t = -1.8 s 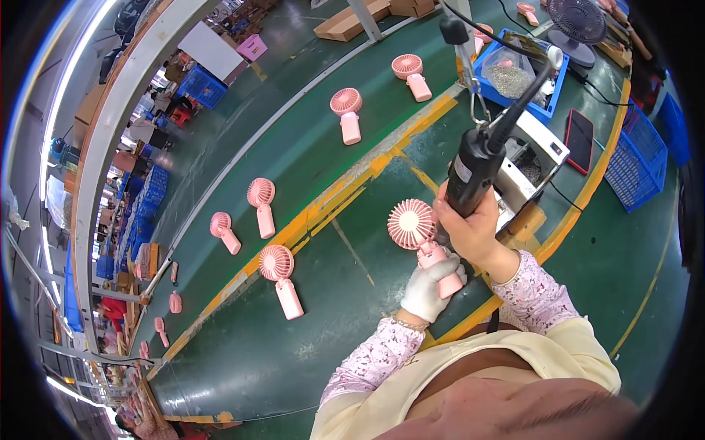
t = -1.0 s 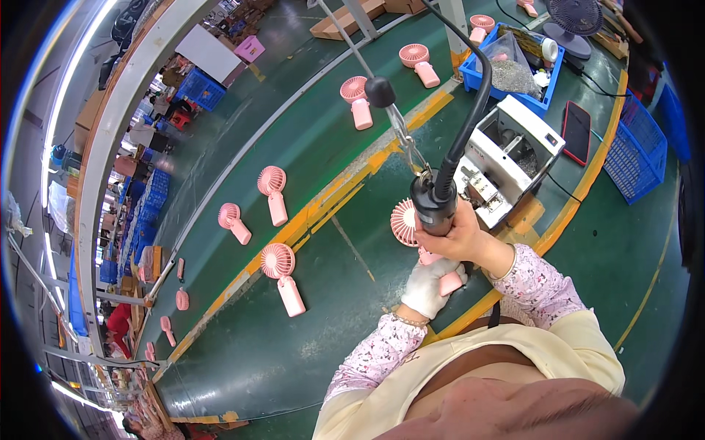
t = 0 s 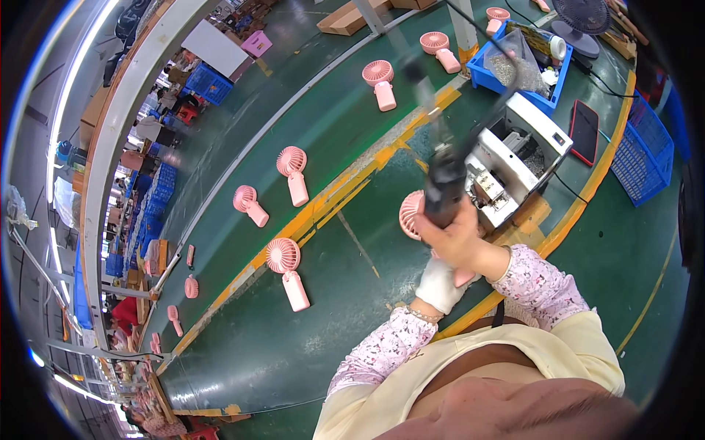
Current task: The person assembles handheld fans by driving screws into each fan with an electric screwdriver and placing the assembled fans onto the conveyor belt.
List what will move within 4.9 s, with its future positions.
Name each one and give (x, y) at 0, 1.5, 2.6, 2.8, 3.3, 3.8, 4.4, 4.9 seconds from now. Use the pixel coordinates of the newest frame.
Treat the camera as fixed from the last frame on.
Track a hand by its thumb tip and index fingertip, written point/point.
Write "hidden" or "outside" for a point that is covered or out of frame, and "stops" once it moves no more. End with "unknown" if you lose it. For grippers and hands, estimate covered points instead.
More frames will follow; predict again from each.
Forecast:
black electric screwdriver: (444, 187) (468, 174) (421, 184) (437, 178) (465, 143) (474, 139) (444, 189) (478, 173)
pink handheld fan: (430, 233) (429, 233) (371, 105) stops
pink handheld fan: (293, 173) (293, 173) (326, 135) (338, 141) (423, 224) (423, 225) (417, 239) (428, 228)
left hand: (478, 275)/(472, 251) (479, 276)/(475, 261) (350, 151)/(339, 141) (347, 159)/(340, 151) (446, 254)/(442, 241) (458, 253)/(451, 244) (465, 270)/(462, 259) (454, 249)/(456, 239)
right hand: (414, 221)/(425, 198) (431, 201)/(446, 180) (413, 220)/(422, 176) (424, 207)/(436, 166) (437, 176)/(455, 146) (443, 171)/(463, 143) (417, 219)/(430, 185) (442, 195)/(462, 153)

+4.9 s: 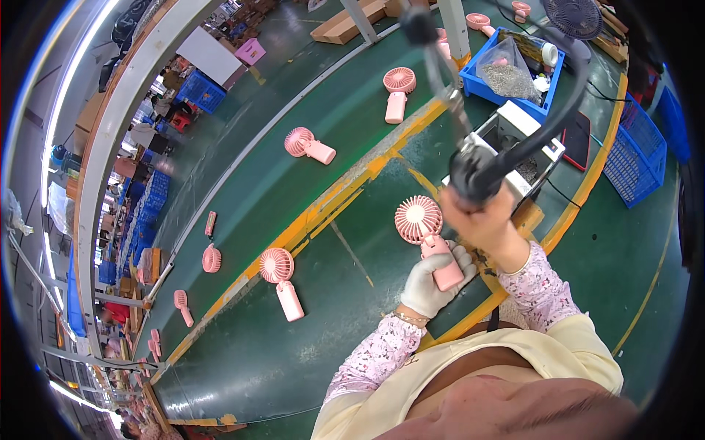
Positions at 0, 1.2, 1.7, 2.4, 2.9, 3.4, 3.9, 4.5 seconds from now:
black electric screwdriver: (474, 179) (466, 189) (422, 199) (466, 147) (442, 195) (461, 186) (456, 191) (434, 212)
pink handheld fan: (427, 236) (434, 218) (397, 76) stops
pink handheld fan: (307, 145) (307, 145) (336, 122) (418, 231) (419, 245) (417, 244) (425, 245) (421, 249)
left hand: (450, 256)/(451, 245) (456, 270)/(455, 262) (355, 130)/(342, 129) (442, 265)/(439, 249) (457, 276)/(459, 264) (444, 259)/(445, 252) (468, 280)/(467, 263) (468, 286)/(467, 274)
right hand: (437, 202)/(458, 160) (435, 223)/(436, 186) (430, 232)/(422, 196) (465, 181)/(456, 151) (448, 226)/(428, 193) (459, 216)/(449, 172) (465, 224)/(437, 191) (444, 242)/(415, 210)

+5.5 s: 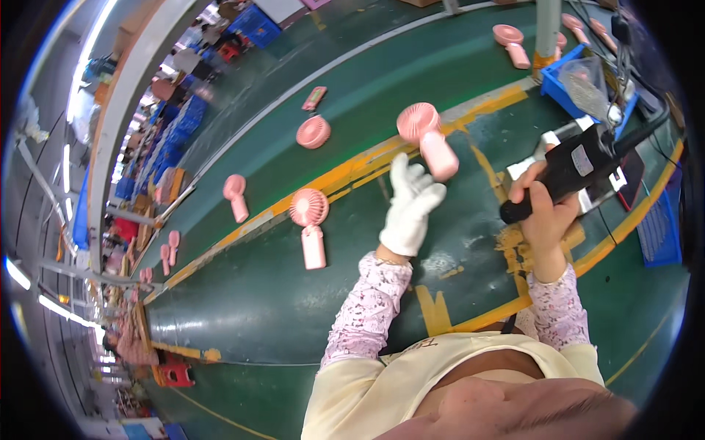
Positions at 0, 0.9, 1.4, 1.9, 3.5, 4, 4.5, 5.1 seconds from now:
black electric screwdriver: (567, 170) (561, 148) (532, 176) (518, 180) (532, 176) (490, 181) (530, 177) (482, 179)
pink handheld fan: (426, 137) (408, 79) stops
pink handheld fan: (311, 223) (424, 200) (468, 223) (464, 227) (465, 226) (476, 225) (475, 197) (455, 98)
pink handheld fan: (236, 196) (236, 196) (236, 196) (236, 196) (236, 196) (236, 196) (236, 196) (311, 146)
left hand: (439, 194)/(417, 164) (437, 234)/(444, 215) (489, 257)/(492, 248) (491, 261)/(492, 253) (494, 268)/(495, 255) (489, 278)/(491, 263) (467, 224)/(468, 222) (319, 153)/(311, 152)
right hand: (525, 182)/(542, 147) (523, 160)/(544, 152) (491, 193)/(509, 163) (481, 203)/(491, 178) (487, 194)/(506, 159) (460, 204)/(478, 183) (490, 197)/(504, 162) (463, 204)/(484, 167)

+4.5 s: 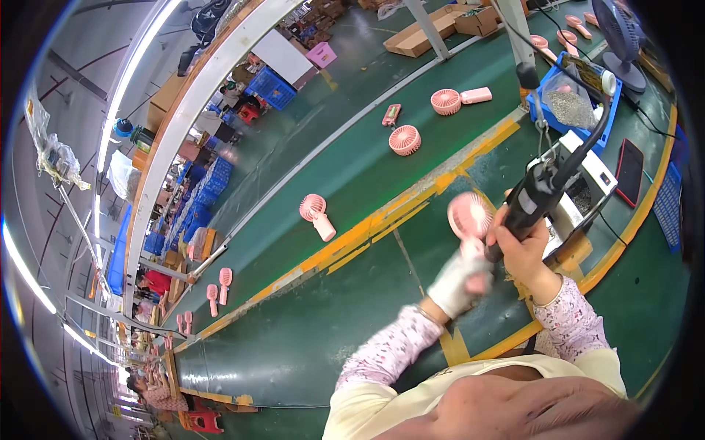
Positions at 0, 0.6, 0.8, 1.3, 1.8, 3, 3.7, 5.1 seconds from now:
black electric screwdriver: (531, 203) (481, 217) (531, 197) (523, 196) (491, 218) (510, 215) (530, 207) (414, 149)
pink handheld fan: (473, 234) (441, 155) stops
pink handheld fan: (317, 216) (337, 204) (367, 203) (496, 254) (490, 261) (491, 262) (474, 277) (492, 116)
left hand: (484, 259)/(485, 257) (345, 210)/(337, 209) (359, 221)/(371, 216) (506, 290)/(506, 283) (508, 302)/(508, 290) (518, 310)/(518, 286) (505, 295)/(506, 287) (435, 226)/(427, 216)
right hand: (497, 231)/(505, 196) (473, 241)/(488, 204) (503, 212)/(528, 177) (494, 219)/(508, 205) (472, 243)/(490, 212) (480, 241)/(493, 217) (493, 238)/(505, 217) (680, 253)/(666, 213)

